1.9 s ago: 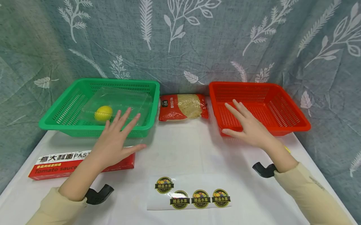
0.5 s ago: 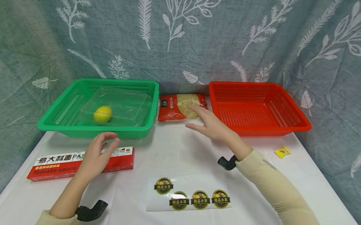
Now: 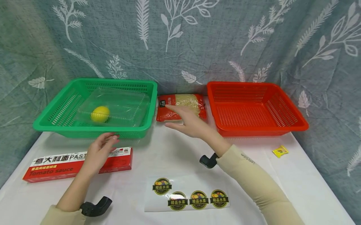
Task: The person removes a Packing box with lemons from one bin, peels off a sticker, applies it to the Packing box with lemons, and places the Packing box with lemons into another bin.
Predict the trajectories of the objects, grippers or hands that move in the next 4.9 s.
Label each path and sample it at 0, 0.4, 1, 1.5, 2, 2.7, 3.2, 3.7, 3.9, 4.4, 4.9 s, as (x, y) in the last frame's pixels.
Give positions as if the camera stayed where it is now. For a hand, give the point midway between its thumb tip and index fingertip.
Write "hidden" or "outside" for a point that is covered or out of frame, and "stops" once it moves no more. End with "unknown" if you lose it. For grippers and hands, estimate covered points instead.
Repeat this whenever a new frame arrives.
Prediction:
clear plastic box with a lemon: (113, 108) (113, 108) (113, 108) (113, 108) (113, 108) (113, 107) (110, 107) (109, 107) (107, 102) (105, 98) (118, 95)
left hand: (111, 134) (110, 131) (105, 126) stops
right hand: (160, 115) (146, 116) (136, 114) (124, 114) (124, 107) (129, 104) (126, 104) (124, 103) (124, 100) (129, 93) (148, 90)

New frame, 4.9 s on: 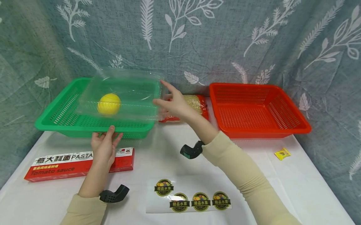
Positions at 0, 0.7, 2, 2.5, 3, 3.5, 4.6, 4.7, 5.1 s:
clear plastic box with a lemon: (122, 96) (153, 103) (185, 126) (188, 140) (189, 149) (189, 155) (188, 145) stops
right hand: (151, 91) (180, 97) (210, 123) (213, 135) (211, 142) (211, 148) (207, 138) stops

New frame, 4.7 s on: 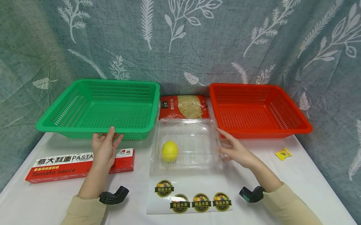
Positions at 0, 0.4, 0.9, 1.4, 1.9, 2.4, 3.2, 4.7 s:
left hand: (107, 124) (107, 125) (107, 126) (112, 130) (132, 151) (143, 171) (146, 182) (150, 182)
right hand: (207, 137) (207, 137) (207, 136) (210, 138) (213, 144) (208, 150) (192, 163) (163, 181)

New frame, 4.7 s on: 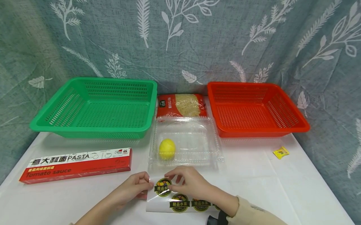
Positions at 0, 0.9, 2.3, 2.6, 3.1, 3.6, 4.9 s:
round black and gold fruit sticker: (164, 187) (163, 188) (172, 185) (176, 184) (180, 177) (184, 172) (186, 136)
left hand: (148, 182) (147, 182) (144, 180) (147, 179) (161, 176) (169, 171) (174, 136)
right hand: (160, 181) (161, 180) (171, 178) (173, 175) (180, 168) (183, 164) (185, 136)

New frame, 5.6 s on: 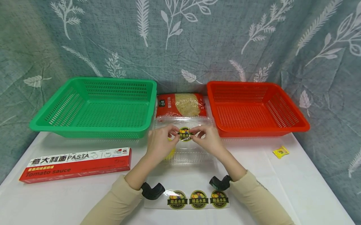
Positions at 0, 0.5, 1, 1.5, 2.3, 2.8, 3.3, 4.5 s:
left hand: (172, 133) (173, 134) (173, 135) (175, 135) (175, 134) (168, 130) (161, 132) (152, 135)
right hand: (183, 134) (183, 134) (181, 134) (179, 133) (185, 130) (190, 130) (199, 130) (229, 131)

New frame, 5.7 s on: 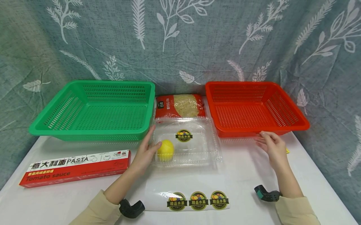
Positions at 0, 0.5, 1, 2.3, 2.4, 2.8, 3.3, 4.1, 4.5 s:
clear plastic box with a lemon: (184, 142) (184, 144) (184, 147) (186, 151) (187, 149) (193, 137) (202, 116) (213, 100) (220, 98)
round black and gold fruit sticker: (184, 136) (184, 137) (184, 140) (185, 143) (186, 141) (191, 130) (201, 109) (212, 93) (219, 90)
left hand: (152, 132) (152, 133) (152, 136) (149, 136) (149, 135) (154, 123) (165, 104) (178, 89) (186, 87)
right hand: (251, 132) (254, 131) (256, 126) stops

